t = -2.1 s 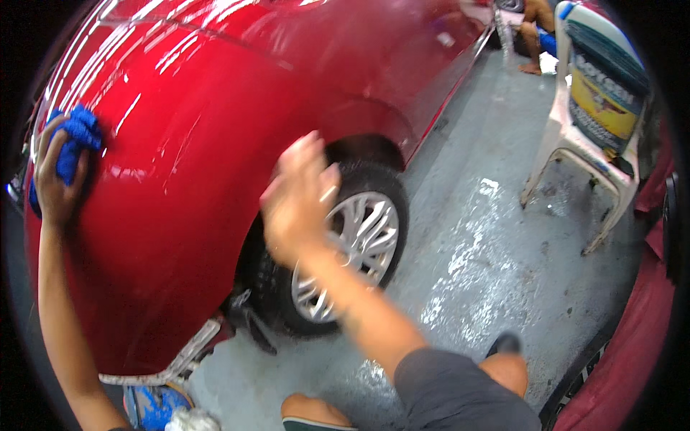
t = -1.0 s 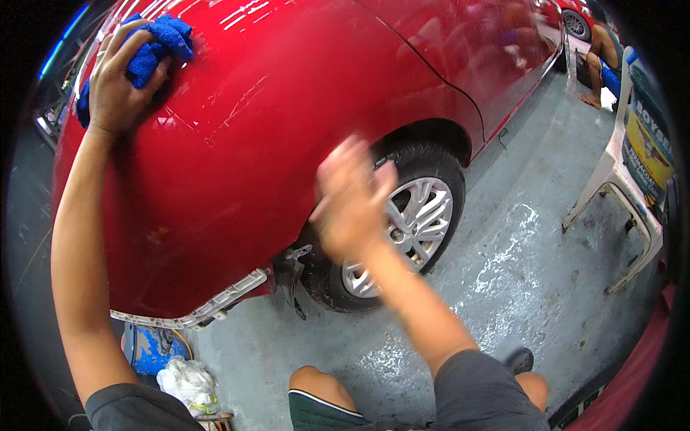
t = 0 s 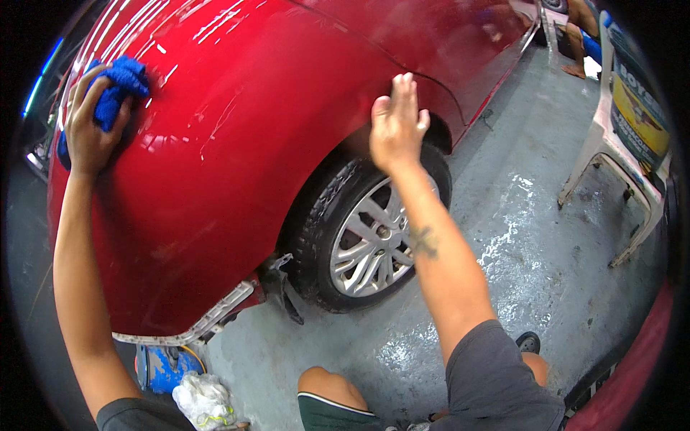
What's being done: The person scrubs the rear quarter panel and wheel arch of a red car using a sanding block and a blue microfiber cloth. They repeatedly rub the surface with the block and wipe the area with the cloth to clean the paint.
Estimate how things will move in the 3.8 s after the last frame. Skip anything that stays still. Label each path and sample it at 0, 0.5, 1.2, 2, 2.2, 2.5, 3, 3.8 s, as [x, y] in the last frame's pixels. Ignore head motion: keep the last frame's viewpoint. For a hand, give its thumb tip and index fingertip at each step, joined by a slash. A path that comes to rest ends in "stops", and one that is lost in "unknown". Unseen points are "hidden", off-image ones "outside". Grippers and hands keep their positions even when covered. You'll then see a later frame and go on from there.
blue microfiber cloth: [110, 97] [105, 99] [110, 95] [98, 107] [108, 95] [95, 112] [102, 101] [353, 42]
gray sanding block: hidden hidden hidden [347, 96] hidden hidden hidden [489, 126]
left hand: [117, 101]/[107, 82] [113, 104]/[106, 85] [111, 101]/[107, 82] [105, 108]/[99, 91] [110, 98]/[104, 80] [104, 110]/[98, 94] [106, 105]/[100, 87] [366, 61]/[369, 47]
right hand: [358, 109]/[380, 86] [372, 110]/[397, 91] [415, 92]/[431, 87] [343, 109]/[366, 85] [431, 98]/[440, 93] [392, 101]/[410, 87] [426, 89]/[433, 88] [489, 125]/[494, 127]

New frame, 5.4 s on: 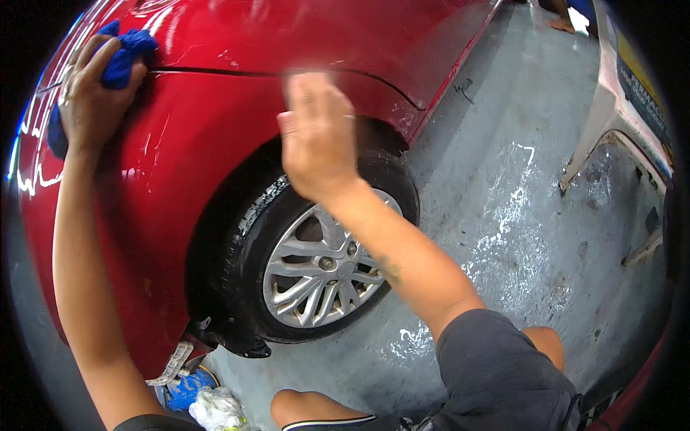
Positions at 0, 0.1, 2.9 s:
gray sanding block: [302, 86] [292, 88] [423, 115]
right hand: [313, 108]/[326, 77] [294, 118]/[305, 82] [419, 120]/[427, 111]

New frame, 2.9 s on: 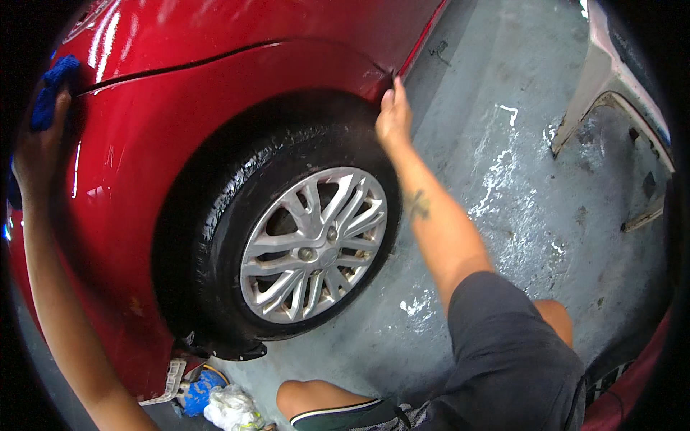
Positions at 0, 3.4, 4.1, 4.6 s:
gray sanding block: [392, 84] [393, 98] [385, 91] [179, 99]
right hand: [388, 90]/[396, 80] [403, 92]/[398, 84] [382, 86]/[392, 76] [183, 150]/[186, 95]

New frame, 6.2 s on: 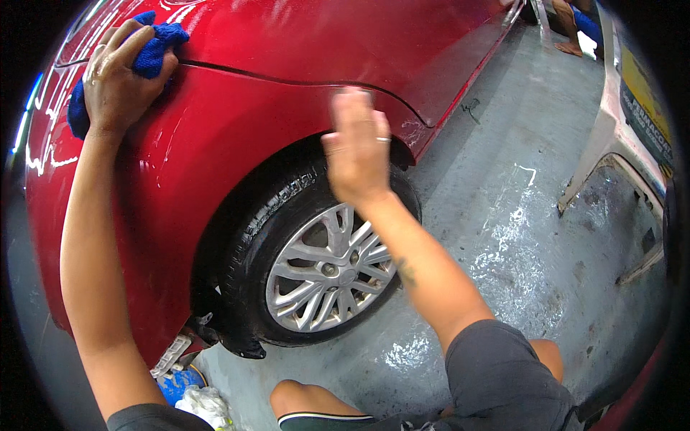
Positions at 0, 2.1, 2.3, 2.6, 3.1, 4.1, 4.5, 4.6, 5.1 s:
gray sanding block: [347, 102] [428, 133] [410, 149] [425, 130] [425, 141] [431, 137] [433, 129] [434, 125] [427, 144]
right hand: [332, 132]/[348, 96] [421, 146]/[432, 132] [396, 166]/[414, 149] [415, 134]/[428, 124] [430, 135]/[440, 125] [430, 138]/[435, 130] [427, 131]/[433, 127] [424, 134]/[431, 129] [436, 142]/[442, 132]

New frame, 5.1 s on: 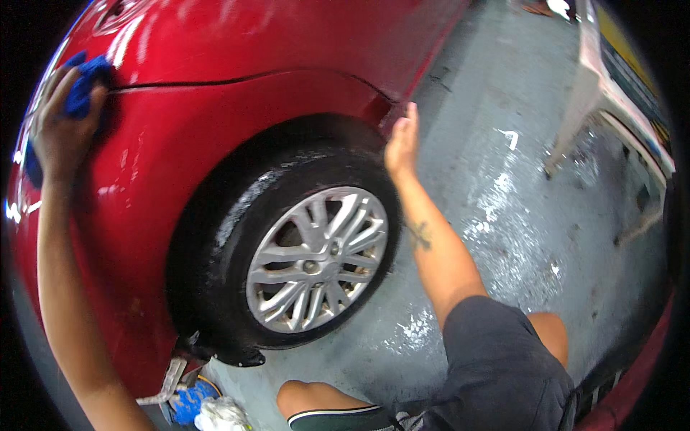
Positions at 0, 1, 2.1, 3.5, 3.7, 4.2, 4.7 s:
blue microfiber cloth: hidden [77, 94] [32, 267] [29, 282] [29, 281] [27, 283] hidden
gray sanding block: [397, 116] hidden hidden [160, 275] [161, 313] [172, 330] [188, 329]
right hand: [405, 112]/[412, 101] [321, 118]/[341, 84] [147, 234]/[145, 179] [173, 297]/[151, 265] [180, 340]/[155, 320] [189, 350]/[163, 327] [202, 356]/[179, 333]

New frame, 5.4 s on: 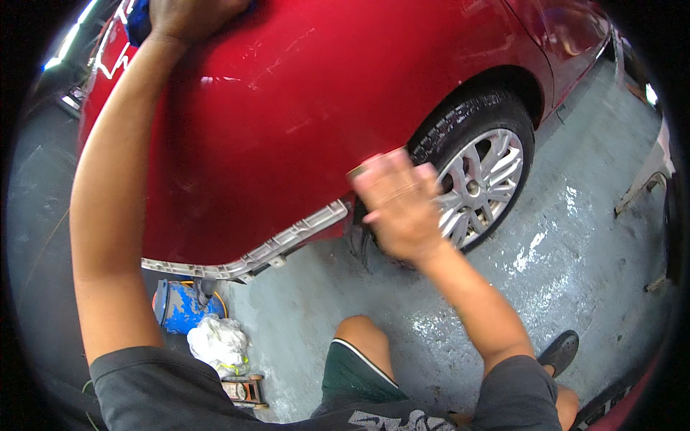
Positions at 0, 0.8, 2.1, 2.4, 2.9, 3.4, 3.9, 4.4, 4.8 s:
blue microfiber cloth: [140, 19] outside [453, 3] [311, 28] [306, 34] [304, 37] [309, 30] [302, 36] [302, 37]
gray sanding block: [377, 172] [381, 70] [621, 142] [584, 95] [522, 33] [490, 41] [501, 27] outside outside
left hand: outside outside [523, 40]/[521, 34] [339, 39]/[327, 26] [325, 52]/[329, 27] [330, 47]/[324, 37] [353, 38]/[340, 28] [356, 34]/[349, 26] [356, 35]/[347, 25]
right hand: [370, 211]/[369, 170] [364, 109]/[381, 56] [621, 141]/[616, 132] [588, 99]/[576, 87] [536, 51]/[519, 17] [504, 69]/[491, 24] [502, 49]/[487, 1] outside outside

